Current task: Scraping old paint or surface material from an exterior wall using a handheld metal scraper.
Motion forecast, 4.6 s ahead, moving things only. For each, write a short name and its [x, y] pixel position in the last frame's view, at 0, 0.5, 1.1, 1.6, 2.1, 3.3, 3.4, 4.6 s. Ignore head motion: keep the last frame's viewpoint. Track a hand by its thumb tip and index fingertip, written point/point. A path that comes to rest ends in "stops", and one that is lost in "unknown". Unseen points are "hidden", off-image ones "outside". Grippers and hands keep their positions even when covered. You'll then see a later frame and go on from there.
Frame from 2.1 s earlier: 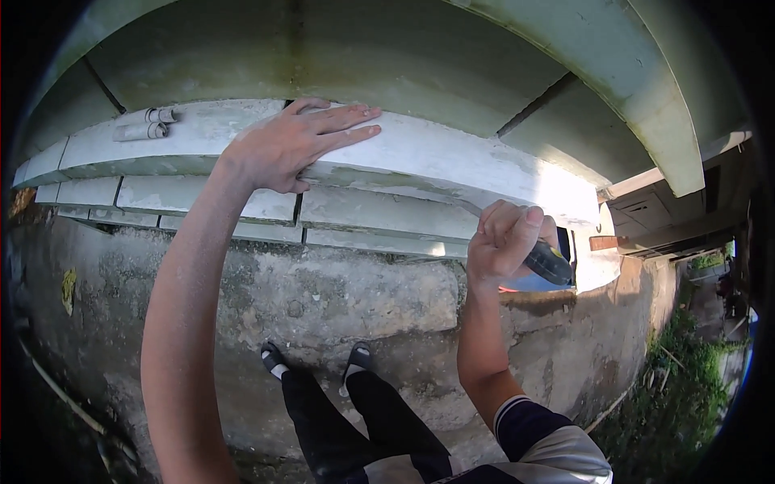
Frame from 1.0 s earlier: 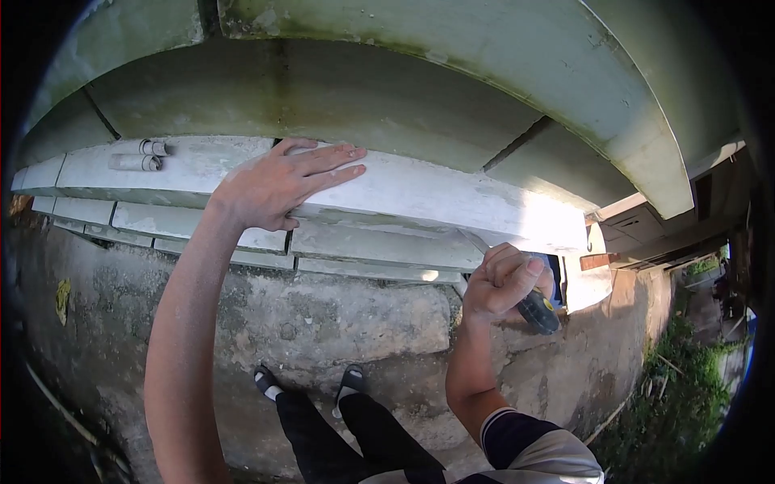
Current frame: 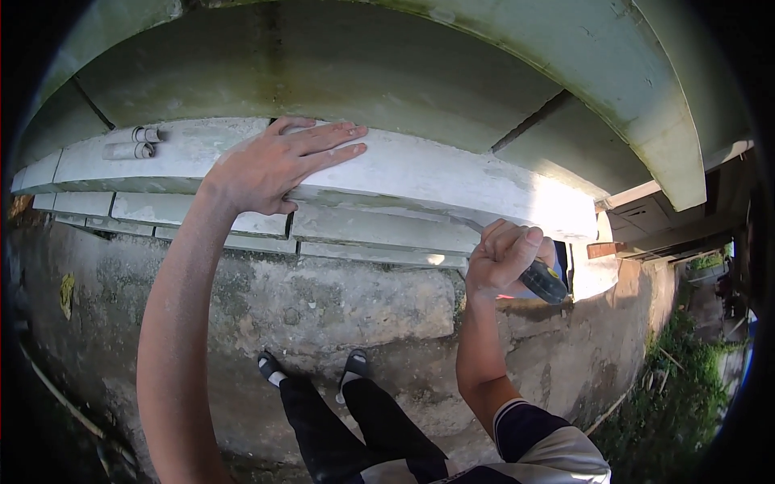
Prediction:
metal scraper with black and yellow handle: [513, 259] [511, 264] [503, 257] [508, 263] [510, 274] [499, 272] [501, 274] [497, 266]
right hand: [539, 231]/[516, 260] [520, 225]/[504, 255] [532, 245]/[515, 271] [523, 229]/[504, 258] [533, 253]/[515, 278] [513, 251]/[498, 267] [517, 255]/[500, 272] [507, 248]/[500, 267]

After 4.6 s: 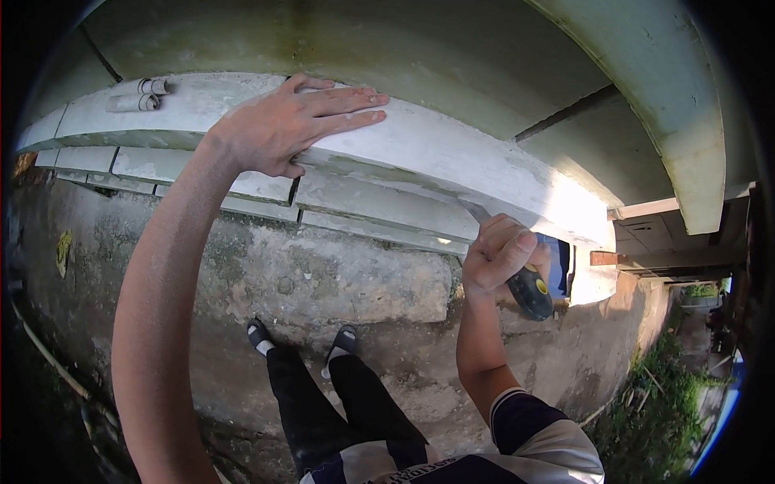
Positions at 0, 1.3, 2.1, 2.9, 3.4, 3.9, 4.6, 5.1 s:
metal scraper with black and yellow handle: [510, 259] [512, 262] [532, 278] [537, 291] [515, 258] [504, 253] [526, 270] [522, 271]
right hand: [523, 242]/[512, 260] [518, 235]/[508, 260] [544, 263]/[526, 280] [554, 266]/[531, 288] [536, 227]/[507, 261] [524, 231]/[500, 261] [555, 260]/[535, 274] [545, 241]/[519, 271]

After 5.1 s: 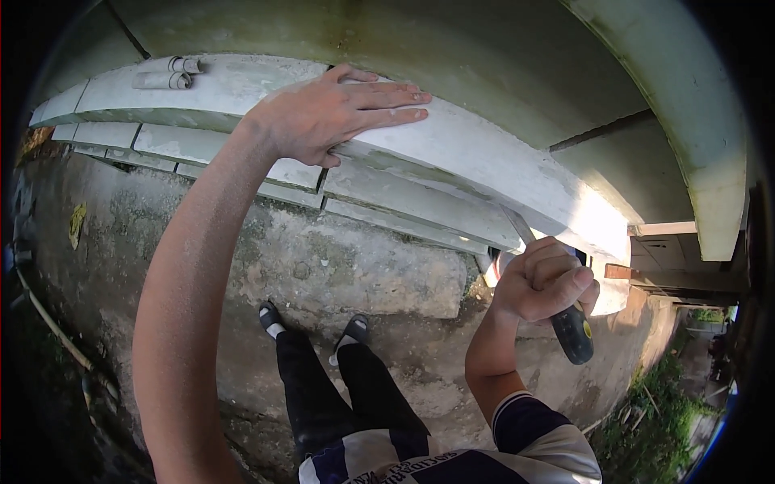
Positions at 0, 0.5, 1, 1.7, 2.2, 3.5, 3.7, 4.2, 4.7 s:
metal scraper with black and yellow handle: [550, 282] [544, 290] [525, 265] [528, 259] [539, 276] [539, 275] [526, 267] [548, 275] [548, 282]
right hand: [576, 256]/[546, 281] [555, 253]/[541, 276] [532, 244]/[528, 266] [545, 251]/[527, 274] [558, 261]/[536, 277] [553, 243]/[533, 266] [545, 235]/[522, 259] [569, 251]/[543, 273] [560, 247]/[537, 270]

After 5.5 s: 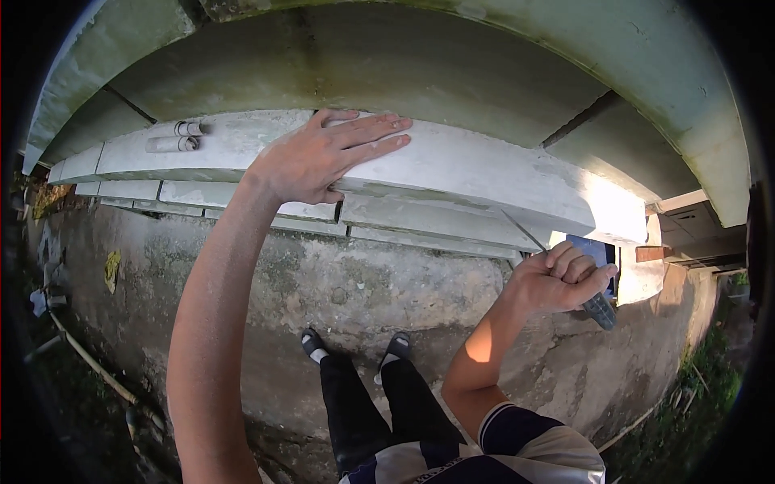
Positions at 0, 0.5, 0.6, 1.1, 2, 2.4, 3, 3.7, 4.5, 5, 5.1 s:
metal scraper with black and yellow handle: [561, 269] [552, 263] [530, 246] [529, 268] [524, 254] [529, 256] [517, 261] [524, 236] [532, 261] [559, 285] [557, 275]
right hand: [603, 258]/[571, 272] [591, 249]/[571, 259] [572, 232]/[550, 246] [568, 262]/[541, 275] [571, 258]/[544, 269] [574, 261]/[549, 273] [559, 257]/[534, 269] [559, 228]/[538, 243] [559, 234]/[564, 241] [574, 276]/[542, 278] [585, 265]/[552, 274]

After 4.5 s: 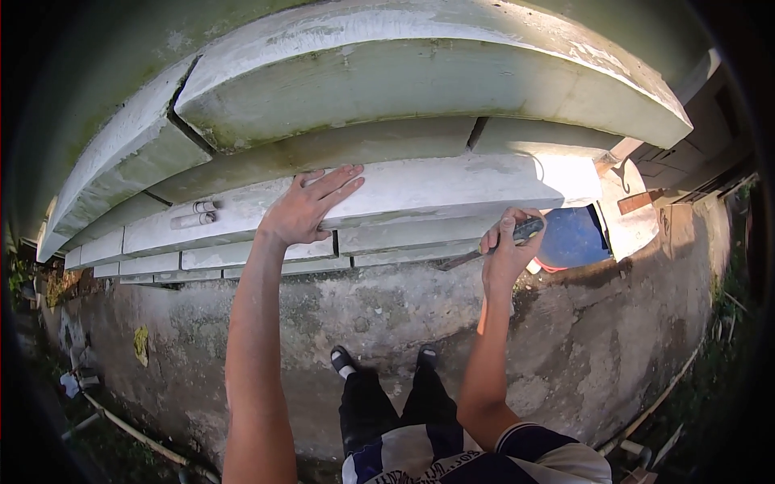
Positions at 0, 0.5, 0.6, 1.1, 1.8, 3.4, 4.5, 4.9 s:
right hand: [510, 214]/[518, 218] [502, 242]/[490, 253] [507, 232]/[496, 247] [510, 211]/[499, 240] [514, 210]/[502, 238] [510, 216]/[504, 246] [507, 216]/[495, 244] [509, 227]/[498, 253]

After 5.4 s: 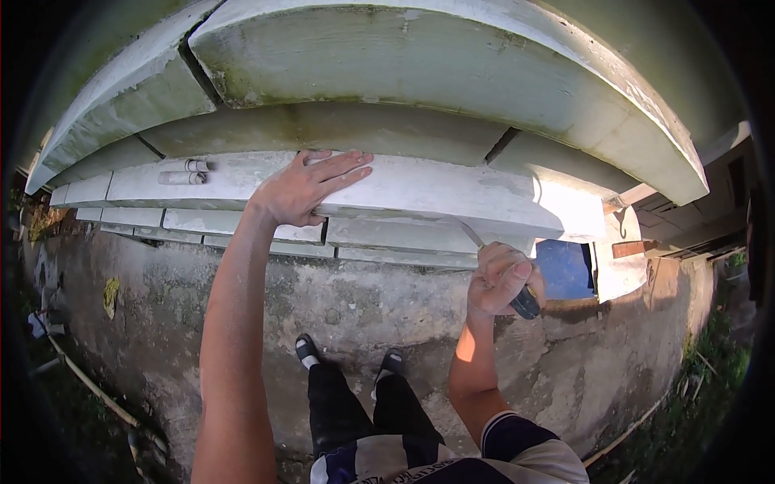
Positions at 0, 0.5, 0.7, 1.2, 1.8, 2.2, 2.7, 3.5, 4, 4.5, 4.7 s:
metal scraper with black and yellow handle: [501, 270] [495, 262] [508, 266] [495, 255] [489, 263] [488, 267] [474, 252] [480, 263] [482, 257] [484, 267] [486, 264]
right hand: [515, 255]/[498, 276] [527, 256]/[504, 276] [540, 255]/[513, 277] [515, 244]/[498, 267] [506, 248]/[493, 272] [498, 255]/[488, 276] [482, 235]/[480, 265] [477, 235]/[479, 259] [491, 249]/[488, 268] [491, 259]/[501, 268] [486, 249]/[494, 259]

